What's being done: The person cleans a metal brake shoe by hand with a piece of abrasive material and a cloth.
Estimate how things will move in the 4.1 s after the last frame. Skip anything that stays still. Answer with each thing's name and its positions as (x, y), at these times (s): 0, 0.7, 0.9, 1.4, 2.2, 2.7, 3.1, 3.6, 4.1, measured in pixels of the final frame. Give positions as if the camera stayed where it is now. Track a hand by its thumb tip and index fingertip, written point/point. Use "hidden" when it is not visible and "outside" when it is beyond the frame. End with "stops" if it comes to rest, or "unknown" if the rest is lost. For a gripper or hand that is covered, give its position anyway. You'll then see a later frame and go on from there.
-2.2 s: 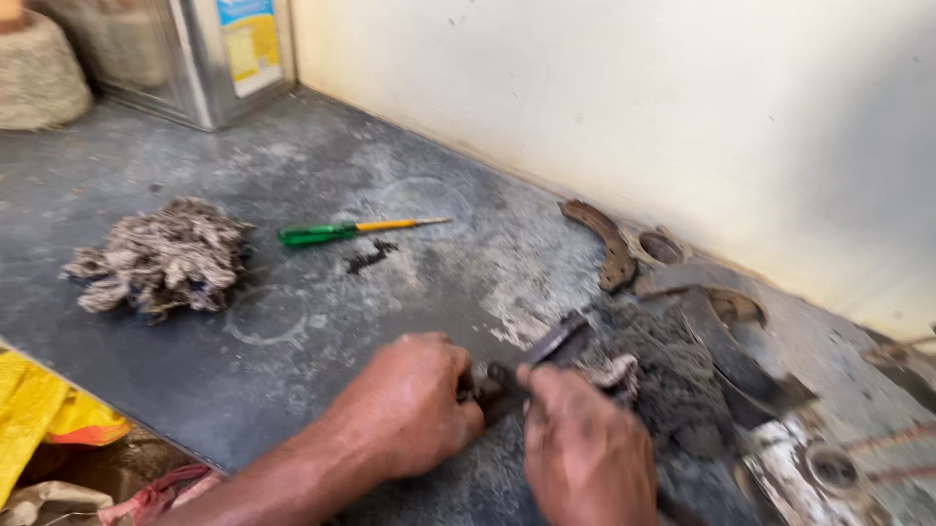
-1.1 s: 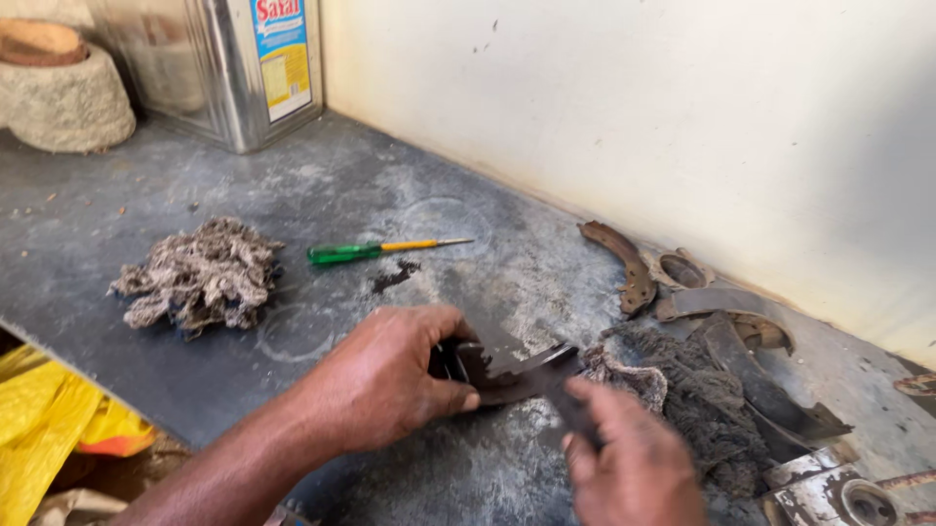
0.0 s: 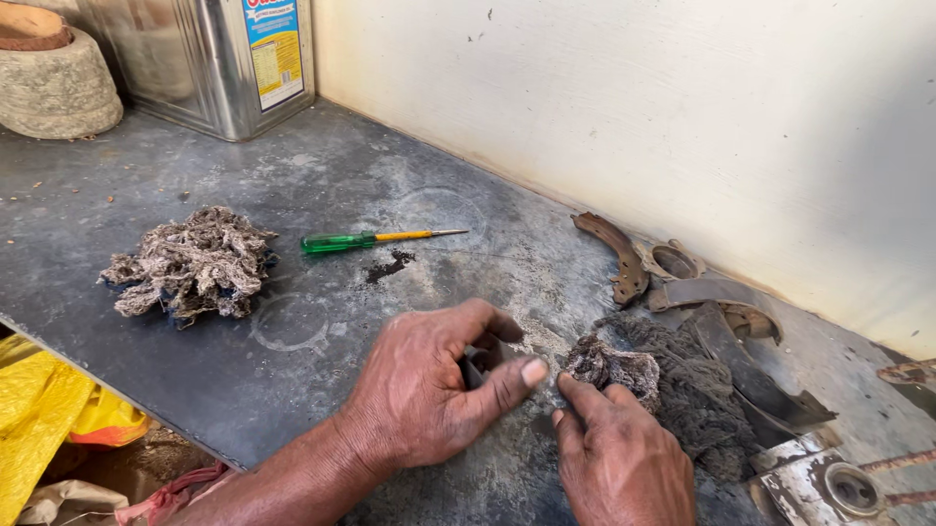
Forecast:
dark curved metal brake shoe: (480, 362) (486, 364) (480, 353) (471, 358) (476, 367) (459, 404) (447, 368) (470, 385) (469, 375)
flat metal scraper blade: (563, 392) (520, 408) (539, 380) (536, 394) (536, 402) (591, 397) (553, 409) (576, 418) (585, 442)
left hand: (543, 368)/(503, 344) (517, 355)/(485, 366) (515, 348)/(485, 360) (509, 351)/(463, 367) (508, 351)/(467, 369) (496, 289)/(478, 320) (465, 240)/(456, 260) (484, 248)/(506, 274) (487, 255)/(509, 268)
right hand: (560, 414)/(569, 377) (542, 424)/(533, 408) (545, 403)/(546, 369) (545, 423)/(544, 382) (519, 436)/(516, 399) (598, 422)/(595, 393) (560, 434)/(565, 403) (593, 465)/(588, 425) (616, 487)/(600, 439)

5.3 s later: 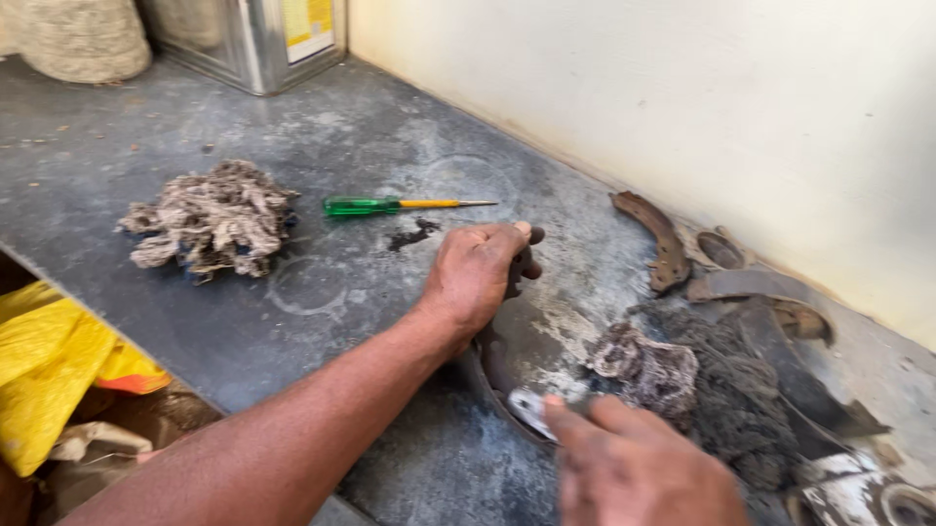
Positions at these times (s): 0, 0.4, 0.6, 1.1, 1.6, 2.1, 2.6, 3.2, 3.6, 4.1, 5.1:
flat metal scraper blade: (534, 413) (530, 400) (577, 415) (562, 417) (628, 419) (595, 438) (583, 426) (545, 408) (518, 403) (552, 424) (571, 417)
left hand: (522, 224)/(539, 247) (527, 222)/(546, 240) (527, 220)/(546, 239) (542, 217)/(569, 225) (522, 220)/(544, 238) (524, 240)/(536, 262) (523, 236)/(535, 258) (527, 237)/(535, 262) (518, 235)/(527, 265) (504, 239)/(512, 260) (548, 250)/(547, 281)
right hand: (591, 456)/(570, 413) (579, 443)/(561, 399) (616, 447)/(595, 402) (618, 468)/(591, 420) (651, 464)/(637, 411) (614, 477)/(597, 423) (595, 432)/(585, 390) (588, 448)/(574, 414) (557, 423)/(543, 395) (576, 444)/(565, 423) (585, 471)/(582, 408)

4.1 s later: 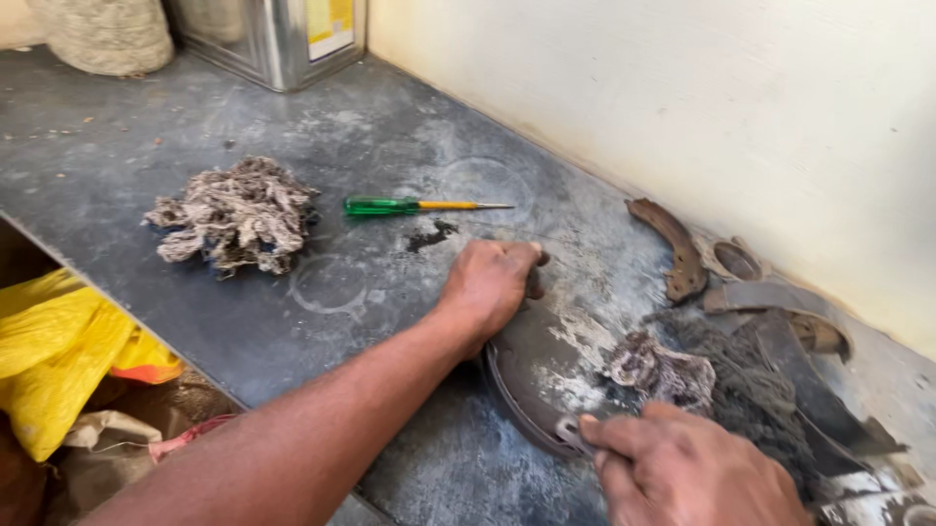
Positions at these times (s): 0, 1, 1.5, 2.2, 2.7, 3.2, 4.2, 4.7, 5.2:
dark curved metal brake shoe: (499, 374) (528, 380) (522, 361) (528, 364) (533, 360) (530, 360) (525, 361) stops
flat metal scraper blade: (575, 435) (591, 429) (598, 426) (543, 417) (543, 397) (541, 416) (529, 388) (527, 423) (542, 417)
left hand: (532, 248)/(539, 269) (577, 261)/(573, 291) (571, 235)/(565, 242) (547, 318)/(543, 307) (557, 315)/(558, 305) (549, 313)/(549, 306) (552, 317)/(553, 307) (551, 315)/(550, 306) (545, 312)/(542, 303)
right hand: (600, 458)/(588, 435) (605, 485)/(603, 421) (625, 477)/(615, 424) (577, 466)/(563, 426) (570, 439)/(562, 403) (571, 447)/(560, 424) (560, 439)/(545, 403) (551, 462)/(541, 425) (556, 451)/(549, 414)

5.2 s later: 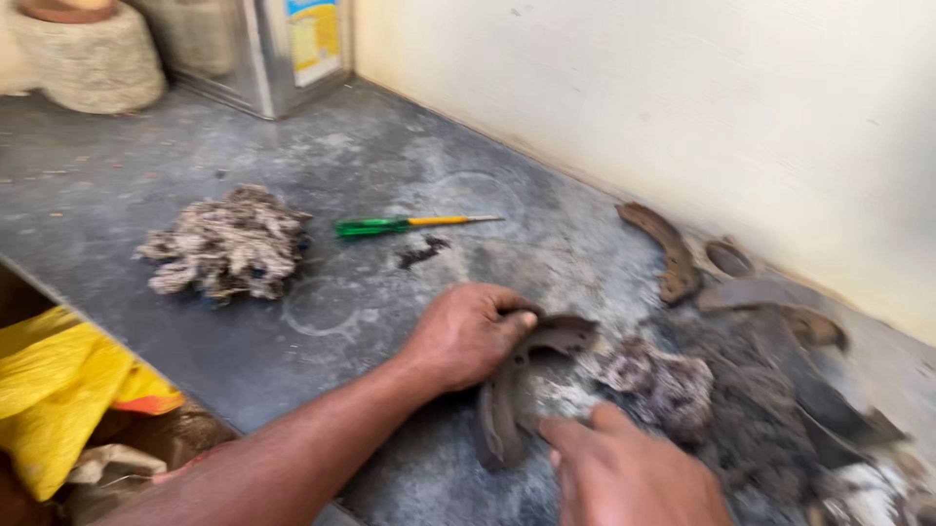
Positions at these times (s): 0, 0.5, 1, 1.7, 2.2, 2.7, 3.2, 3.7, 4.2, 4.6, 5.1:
dark curved metal brake shoe: (509, 371) (510, 373) (525, 376) (509, 370) (521, 367) (519, 370) (523, 388) (533, 404) stops
flat metal scraper blade: (532, 425) (532, 460) (531, 463) (532, 459) (533, 443) (517, 422) (525, 406) (536, 434) (543, 398) (547, 399) (549, 382)
left hand: (528, 320)/(526, 311) (538, 321)/(536, 314) (545, 323)/(545, 312) (531, 316)/(529, 305) (543, 320)/(541, 309) (537, 321)/(536, 310) (535, 338)/(531, 331) (566, 326)/(562, 317) (557, 329)/(558, 321) (561, 333)/(562, 326) (567, 334)/(568, 327)
right hand: (547, 459)/(540, 421) (568, 519)/(547, 476) (559, 512)/(542, 472) (567, 511)/(546, 464) (564, 501)/(545, 457) (545, 470)/(534, 435) (553, 446)/(545, 412) (561, 479)/(553, 432) (565, 443)/(547, 403) (571, 439)/(555, 401) (575, 415)/(567, 387)

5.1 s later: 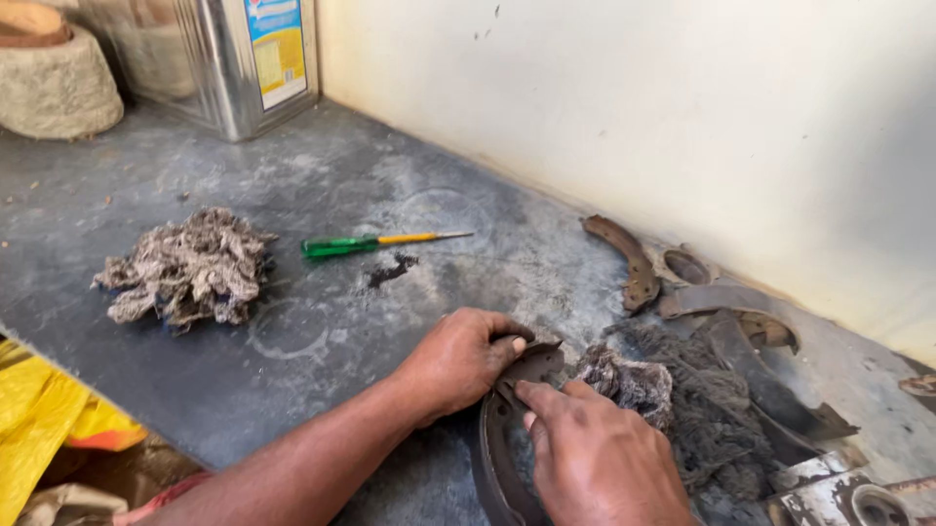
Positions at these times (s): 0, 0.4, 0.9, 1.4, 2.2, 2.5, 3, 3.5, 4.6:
flat metal scraper blade: (512, 393) (507, 403) (508, 418) (501, 456) (502, 459) (517, 387) (513, 403) (531, 386) (539, 371)
right hand: (538, 424)/(530, 396) (537, 442)/(527, 407) (538, 464)/(530, 426) (526, 490)/(516, 444) (524, 495)/(514, 453) (536, 421)/(529, 387) (544, 449)/(530, 412) (549, 420)/(544, 390) (561, 417)/(546, 386)

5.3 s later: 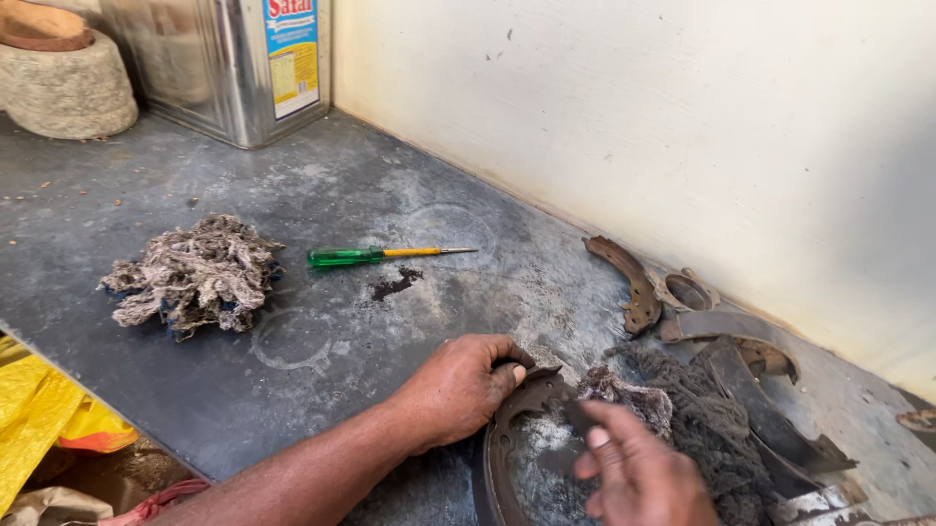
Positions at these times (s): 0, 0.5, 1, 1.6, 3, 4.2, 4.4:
dark curved metal brake shoe: (500, 431) (506, 431) (504, 433) (508, 426) (510, 428) (522, 437) (518, 430)
flat metal scraper blade: (581, 418) (572, 402) (550, 396) (563, 389) (542, 404) stops
left hand: (522, 370)/(524, 368) (526, 398)/(536, 376) (507, 525)/(524, 374) (509, 512)/(525, 366) (506, 505)/(534, 365) (529, 504)/(549, 369) outside/(518, 352)
right hand: (594, 436)/(583, 405) (574, 427)/(582, 366) (556, 427)/(563, 401) (571, 413)/(571, 381) (547, 422)/(546, 379) (551, 431)/(553, 388) (551, 430)/(551, 385)

